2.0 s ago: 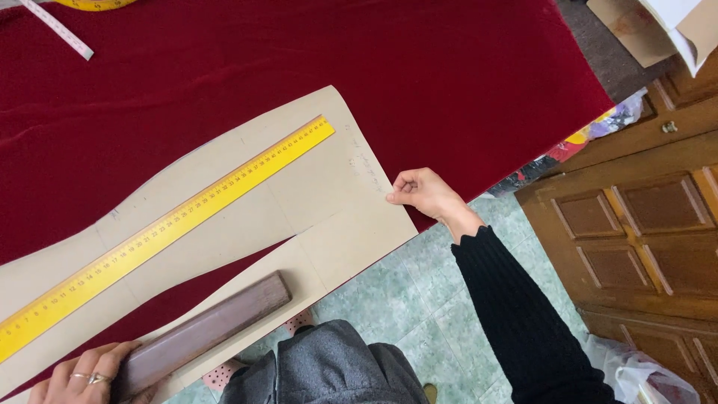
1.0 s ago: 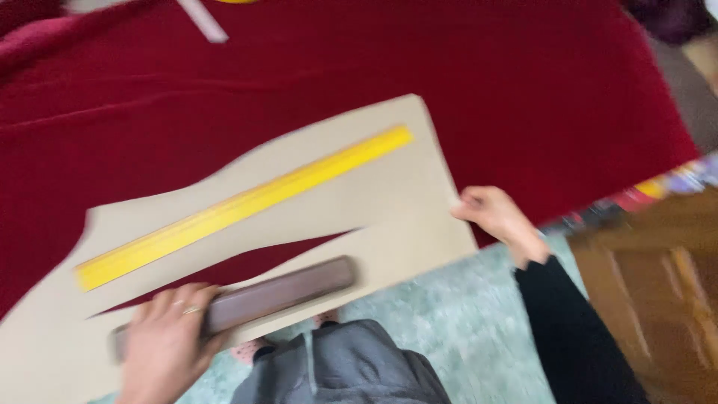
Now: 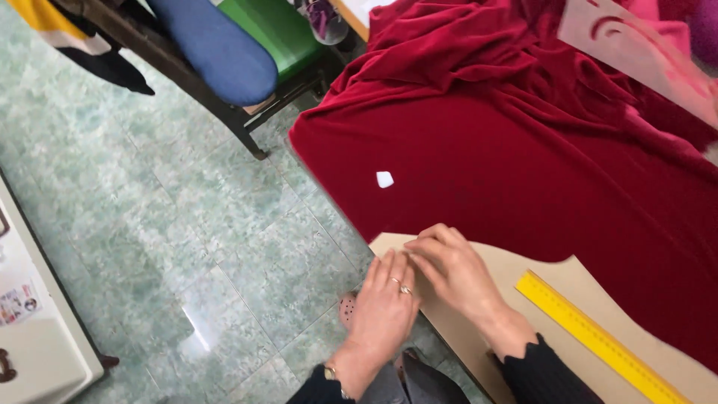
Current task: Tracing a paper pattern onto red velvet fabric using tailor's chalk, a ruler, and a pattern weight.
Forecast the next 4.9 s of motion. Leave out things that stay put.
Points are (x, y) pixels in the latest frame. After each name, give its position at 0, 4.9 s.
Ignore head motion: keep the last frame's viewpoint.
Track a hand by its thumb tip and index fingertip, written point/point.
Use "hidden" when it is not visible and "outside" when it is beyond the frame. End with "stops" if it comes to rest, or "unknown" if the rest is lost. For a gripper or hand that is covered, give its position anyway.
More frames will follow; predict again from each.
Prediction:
left hand: (419, 297)/(409, 259) (398, 227)/(401, 216)

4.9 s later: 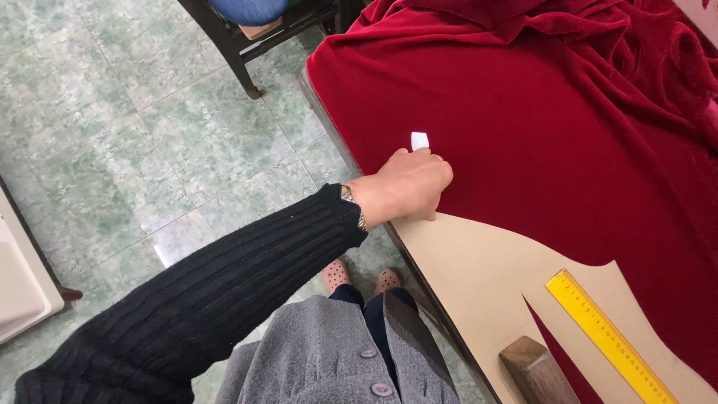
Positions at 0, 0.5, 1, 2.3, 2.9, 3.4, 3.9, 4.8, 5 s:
white tailor's chalk: (420, 141) (420, 141) (420, 141) (421, 142) (420, 189) (402, 214) (396, 220) (432, 198) (417, 206)
left hand: (425, 210)/(431, 197) (428, 210)/(431, 196) (426, 211)/(434, 206) (449, 282)/(453, 252) (453, 280)/(462, 239) (447, 281)/(460, 242) (443, 282)/(460, 241) (453, 276)/(462, 245) (453, 277)/(464, 240)

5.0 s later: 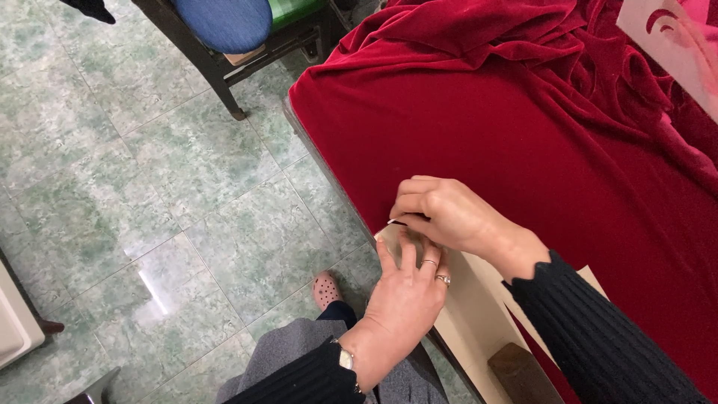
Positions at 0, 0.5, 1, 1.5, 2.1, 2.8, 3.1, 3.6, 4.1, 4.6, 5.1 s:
white tailor's chalk: (393, 221) (371, 238) (407, 205) (402, 215) (395, 221) (415, 223) (418, 225) (440, 228) (459, 232) (457, 235) (491, 233)
left hand: (432, 288)/(440, 251) (423, 293)/(439, 256) (436, 292)/(437, 255) (436, 296)/(439, 256) (428, 297)/(438, 261) (435, 292)/(438, 258) (435, 291)/(438, 253) (437, 287)/(439, 247) (439, 285)/(450, 244) (439, 283)/(454, 244) (440, 287)/(456, 245)
right hand: (399, 218)/(397, 221) (375, 233)/(376, 238) (408, 206)/(412, 207) (406, 216)/(407, 219) (399, 223)/(396, 222) (419, 226)/(416, 223) (422, 227)/(425, 231) (446, 232)/(444, 232) (468, 235)/(468, 241) (464, 237)/(465, 242) (492, 234)/(489, 232)

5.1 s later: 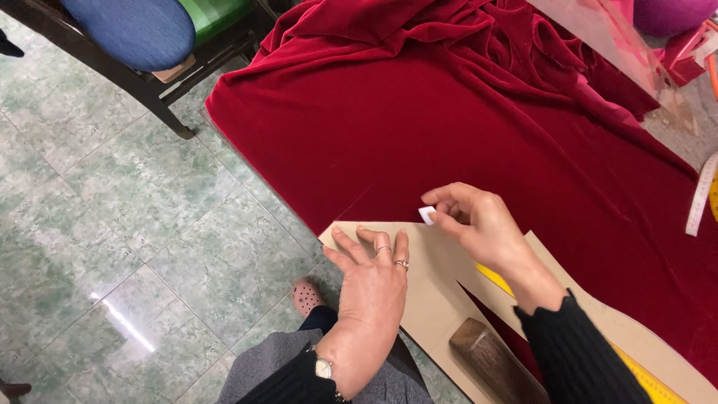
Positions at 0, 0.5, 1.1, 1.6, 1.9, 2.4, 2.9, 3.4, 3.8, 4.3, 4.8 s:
white tailor's chalk: (427, 214) (403, 214) (398, 215) (397, 210) (425, 183) (421, 215) (405, 223) (439, 223) (430, 224) (459, 228) (471, 233)
left hand: (392, 276)/(402, 231) (394, 273)/(398, 232) (392, 273)/(393, 234) (391, 274)/(395, 234) (392, 274)/(401, 233) (396, 272)/(394, 233) (401, 274)/(407, 239) (406, 273)/(421, 236) (402, 267)/(422, 239) (400, 267)/(436, 238) (395, 268)/(441, 238)
right hand: (427, 216)/(425, 214) (405, 214)/(410, 214) (402, 218)/(405, 216) (401, 210)/(404, 213) (425, 181)/(433, 184) (428, 216)/(424, 214) (413, 222)/(408, 224) (448, 224)/(444, 227) (440, 231)/(440, 231) (468, 232)/(467, 232) (481, 236)/(480, 239)

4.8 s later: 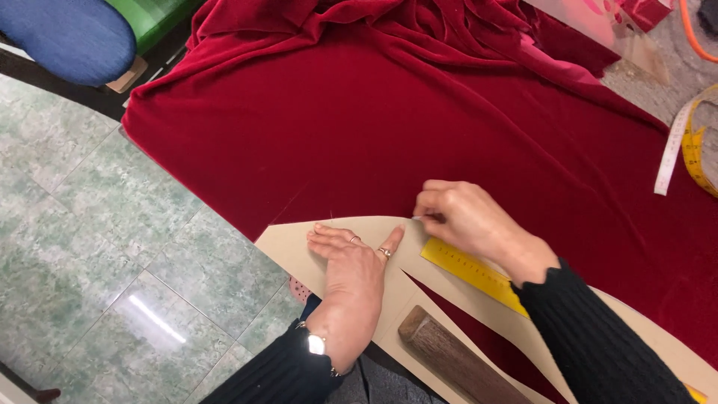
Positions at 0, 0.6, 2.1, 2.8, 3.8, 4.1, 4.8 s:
white tailor's chalk: (417, 219) (425, 217) (438, 213) (455, 190) (468, 196) (449, 218) (458, 222)
left hand: (351, 259)/(396, 224) (398, 272)/(408, 232) (401, 263)/(426, 230) (401, 266)/(427, 231) (407, 267)/(433, 230) (416, 267)/(440, 230) (419, 271)/(444, 231)
right hand: (427, 220)/(426, 224) (433, 218)/(428, 218) (443, 218)/(443, 213) (461, 200)/(459, 192) (477, 202)/(470, 189) (452, 224)/(445, 219) (464, 225)/(457, 224)

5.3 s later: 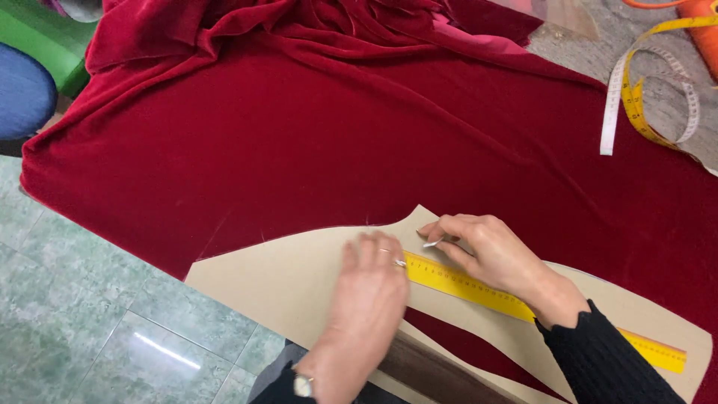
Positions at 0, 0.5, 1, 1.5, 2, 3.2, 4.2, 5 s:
white tailor's chalk: (431, 244) (414, 218) (383, 222) (404, 217) (391, 223) (421, 201) (429, 192) (423, 203)
left hand: (386, 282)/(386, 243) (410, 286)/(405, 274) (414, 285)/(408, 274) (406, 289)/(404, 273) (409, 287)/(409, 268) (416, 284)/(420, 254) (416, 286)/(418, 263) (415, 276)/(416, 254)
right hand: (438, 246)/(433, 247) (418, 221)/(415, 222) (386, 222)/(382, 224) (411, 217)/(405, 217) (399, 222)/(400, 228) (428, 200)/(421, 201) (437, 195)/(430, 192) (429, 206)/(422, 202)

